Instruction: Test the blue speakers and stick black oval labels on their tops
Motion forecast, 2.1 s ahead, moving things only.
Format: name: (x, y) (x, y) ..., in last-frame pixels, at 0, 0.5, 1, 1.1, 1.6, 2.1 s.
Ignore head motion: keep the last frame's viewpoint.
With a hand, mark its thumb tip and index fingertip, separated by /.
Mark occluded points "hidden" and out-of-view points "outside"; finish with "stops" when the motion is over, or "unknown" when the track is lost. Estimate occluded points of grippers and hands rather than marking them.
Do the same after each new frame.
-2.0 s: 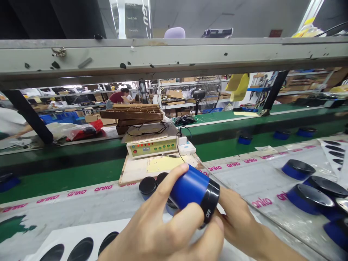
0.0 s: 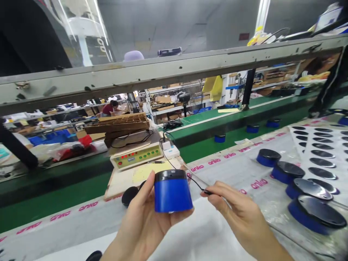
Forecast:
blue speaker with black top: (172, 191) (154, 191) (160, 194) (167, 201) (176, 197) (171, 199)
black test cable: (182, 172) (155, 165) (155, 165) (154, 168) (155, 165) (156, 164)
left hand: (158, 172)/(178, 175) (139, 168)/(156, 171) (170, 208)/(155, 170) (170, 212)/(162, 176) (166, 223)/(179, 228) (158, 213)/(177, 221)
right hand: (209, 193)/(203, 197) (172, 192)/(164, 192) (177, 194)/(168, 200) (182, 197)/(173, 202) (187, 206)/(177, 209) (186, 210)/(184, 220)

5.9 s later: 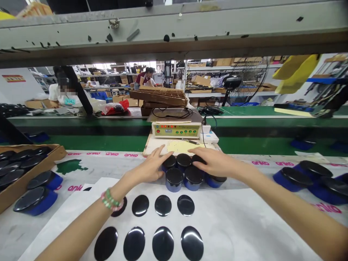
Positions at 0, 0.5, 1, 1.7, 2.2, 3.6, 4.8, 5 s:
blue speaker with black top: (169, 162) (161, 160) (162, 152) (143, 161) (138, 161) stops
blue speaker with black top: (184, 161) (184, 161) (182, 160) (180, 159) (182, 152) (151, 173) (151, 170) (175, 240)
black oval label: (192, 243) (192, 243) (192, 243) (192, 243) (192, 243) (192, 243) (206, 238) (209, 237)
left hand: (162, 171)/(173, 155) (166, 166)/(162, 144) (163, 160)/(158, 131) (154, 167)/(154, 153) (180, 190)/(180, 168) (151, 221)/(155, 199) (158, 176)/(152, 162) (180, 253)/(176, 209)
right hand: (195, 165)/(188, 156) (175, 161)/(172, 151) (158, 151)/(154, 143) (174, 161)/(174, 156) (178, 150)/(176, 144) (175, 256)/(178, 246) unknown

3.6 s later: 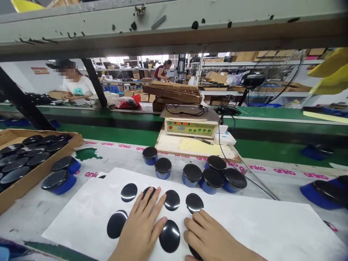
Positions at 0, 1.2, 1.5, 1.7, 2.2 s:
blue speaker with black top: (163, 168) (164, 166) (190, 240) (185, 236) (190, 237)
black oval label: (195, 250) (224, 245) (231, 243) (197, 232) (188, 229)
left hand: (162, 216)/(167, 195) (171, 172)/(166, 157) (193, 253)/(191, 209) outside/(178, 199) (199, 260)/(182, 201)

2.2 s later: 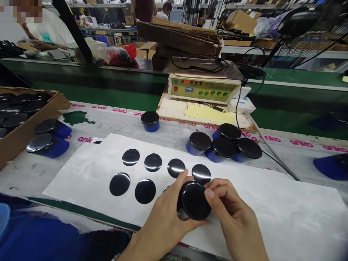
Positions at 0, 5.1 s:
blue speaker with black top: (193, 202) (149, 121)
blue speaker with black top: (52, 128) (56, 134)
black oval label: (196, 201) (149, 117)
left hand: (200, 218)/(187, 170) (70, 134)/(59, 122)

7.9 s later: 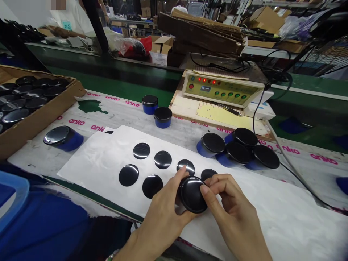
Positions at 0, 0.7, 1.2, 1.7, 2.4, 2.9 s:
blue speaker with black top: (191, 195) (184, 177) stops
blue speaker with black top: (63, 138) (63, 138) (63, 138) (195, 219) (200, 216) (200, 216)
black oval label: (194, 194) (184, 174) stops
black oval label: (209, 175) (212, 182) (219, 200) (230, 226) (204, 218) (204, 217)
left hand: (197, 206)/(187, 168) (186, 191)/(196, 169) (80, 128)/(34, 119) (210, 259)/(200, 190) (211, 241)/(199, 181) (210, 238)/(199, 182)
right hand: (204, 186)/(209, 199) (210, 187)/(204, 184) unknown

